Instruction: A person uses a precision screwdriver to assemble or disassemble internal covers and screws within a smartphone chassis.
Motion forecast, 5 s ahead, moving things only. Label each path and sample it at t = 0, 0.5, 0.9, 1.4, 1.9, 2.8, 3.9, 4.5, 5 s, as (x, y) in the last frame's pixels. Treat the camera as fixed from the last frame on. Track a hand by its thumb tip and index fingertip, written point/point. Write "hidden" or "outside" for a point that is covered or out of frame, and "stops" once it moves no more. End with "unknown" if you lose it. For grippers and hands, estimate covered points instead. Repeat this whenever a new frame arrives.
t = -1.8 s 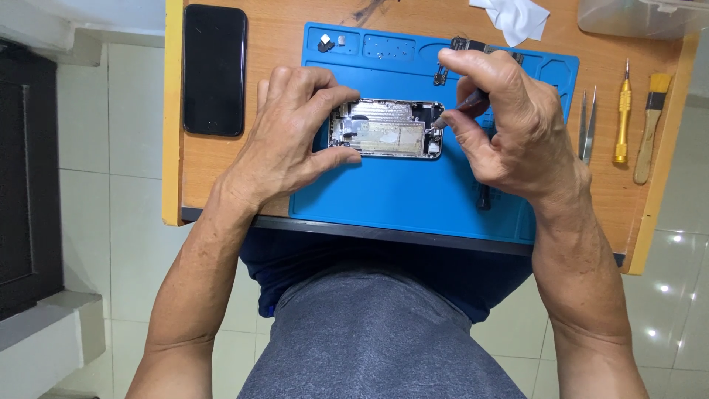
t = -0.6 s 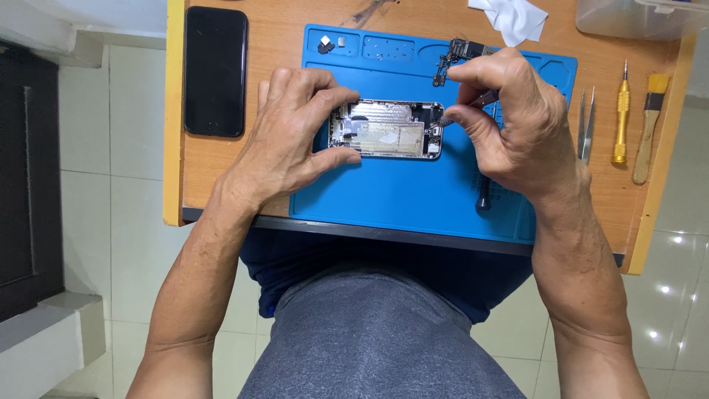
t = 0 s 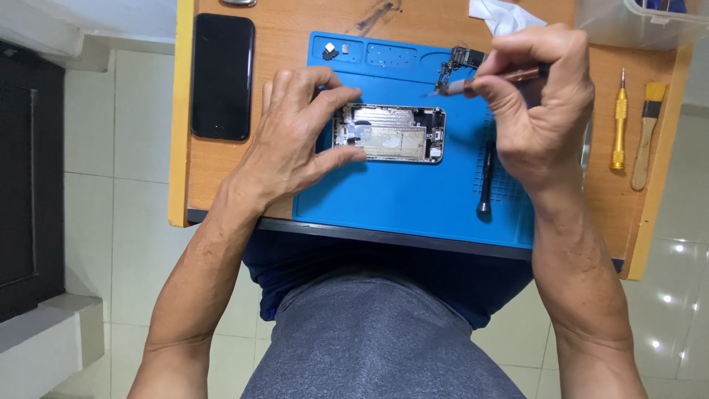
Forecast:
brown precision screwdriver: (493, 81) (456, 59) (452, 63) (479, 62) (514, 88) (513, 92) (461, 120) stops
open smartphone chassis: (389, 133) (390, 135) (390, 135) (390, 135) (390, 135) (397, 128) (379, 112) (381, 114) (385, 117)
left hand: (366, 154)/(357, 92) (370, 49)/(371, 31) (382, 59)/(386, 44) (392, 68)/(387, 44) (357, 77)/(333, 77) (393, 164)/(390, 96) (378, 144)/(368, 84) (382, 146)/(372, 85) (381, 152)/(378, 83)
right hand: (476, 71)/(503, 47) (448, 57)/(447, 37) (440, 61)/(438, 45) (475, 58)/(487, 23) (501, 75)/(514, 46) (494, 87)/(513, 64) (447, 125)/(460, 103) (442, 125)/(455, 105) (447, 126)/(461, 107)

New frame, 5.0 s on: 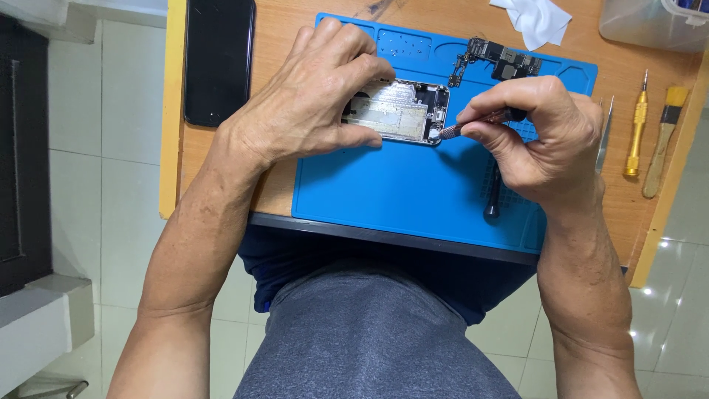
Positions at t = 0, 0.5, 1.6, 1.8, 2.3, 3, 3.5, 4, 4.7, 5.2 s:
brown precision screwdriver: (480, 123) (478, 124) (471, 124) stops
right hand: (461, 126)/(477, 106) (457, 127)/(473, 107) (451, 131)/(446, 101) (452, 116)/(447, 97) (454, 130)/(450, 96) (454, 119)/(454, 92) (451, 110)/(460, 81) (441, 124)/(456, 89) stops

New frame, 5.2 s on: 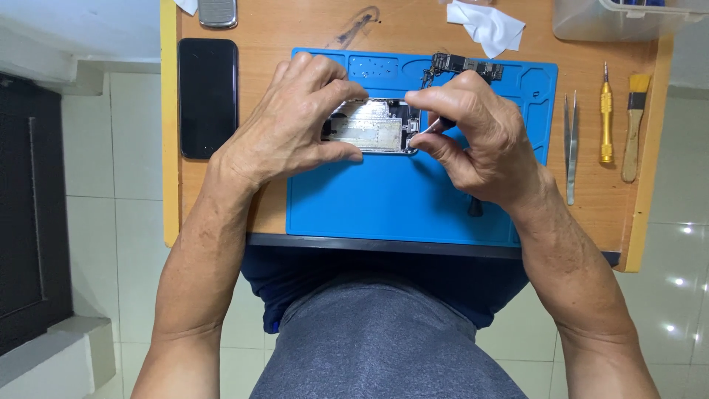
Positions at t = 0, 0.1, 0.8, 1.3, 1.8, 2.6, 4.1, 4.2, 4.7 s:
brown precision screwdriver: (432, 129) (431, 129) (431, 130) (435, 130) (436, 131) (441, 127) (434, 79) (435, 78) (445, 79)
left hand: (363, 164)/(364, 96) (363, 165)/(363, 97) (362, 165)/(363, 97) (361, 164)/(363, 97) (363, 163)/(364, 97) (368, 170)/(366, 102) (386, 126)/(373, 59) stops
right hand: (410, 139)/(415, 100) (412, 134)/(414, 102) (419, 128)/(413, 102) (424, 127)/(415, 101) (421, 126)/(414, 100) (423, 124)/(419, 92) (433, 83)/(428, 69) (433, 83)/(427, 68) (443, 84)/(441, 71)

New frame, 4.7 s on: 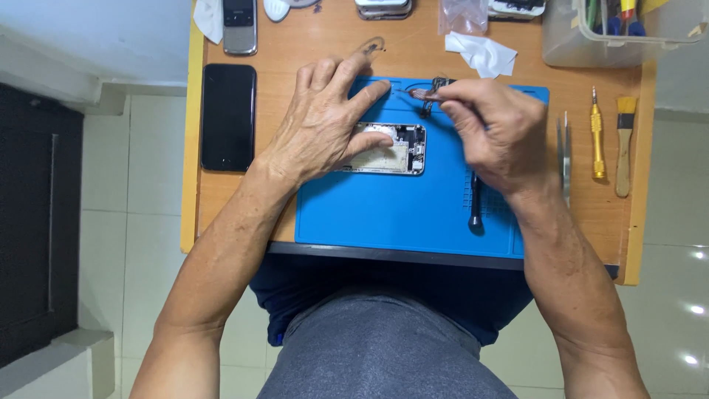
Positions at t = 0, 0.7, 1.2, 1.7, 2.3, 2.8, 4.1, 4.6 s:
brown precision screwdriver: (445, 98) (476, 123) (476, 120) (489, 152) (477, 160) (473, 161) (463, 164) (461, 164)
open smartphone chassis: (378, 149) (376, 146) (377, 169) stops
left hand: (395, 140)/(384, 82) (379, 167)/(367, 111) (373, 207)/(370, 143) (351, 201)/(339, 136) (354, 200)/(340, 145) (356, 200)/(344, 144) stops
right hand: (444, 102)/(442, 90) (462, 109)/(470, 109) (464, 112)/(477, 108) (492, 156)/(490, 145) (483, 164)/(477, 154) (474, 165)/(471, 156) (460, 166)/(459, 160) (456, 167)/(459, 161)

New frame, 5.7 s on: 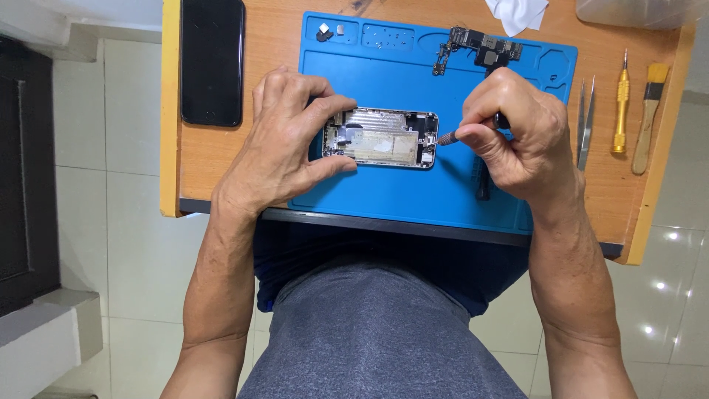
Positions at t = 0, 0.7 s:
brown precision screwdriver: (471, 131) (499, 123)
right hand: (462, 129)/(465, 129) (499, 127)/(497, 118)

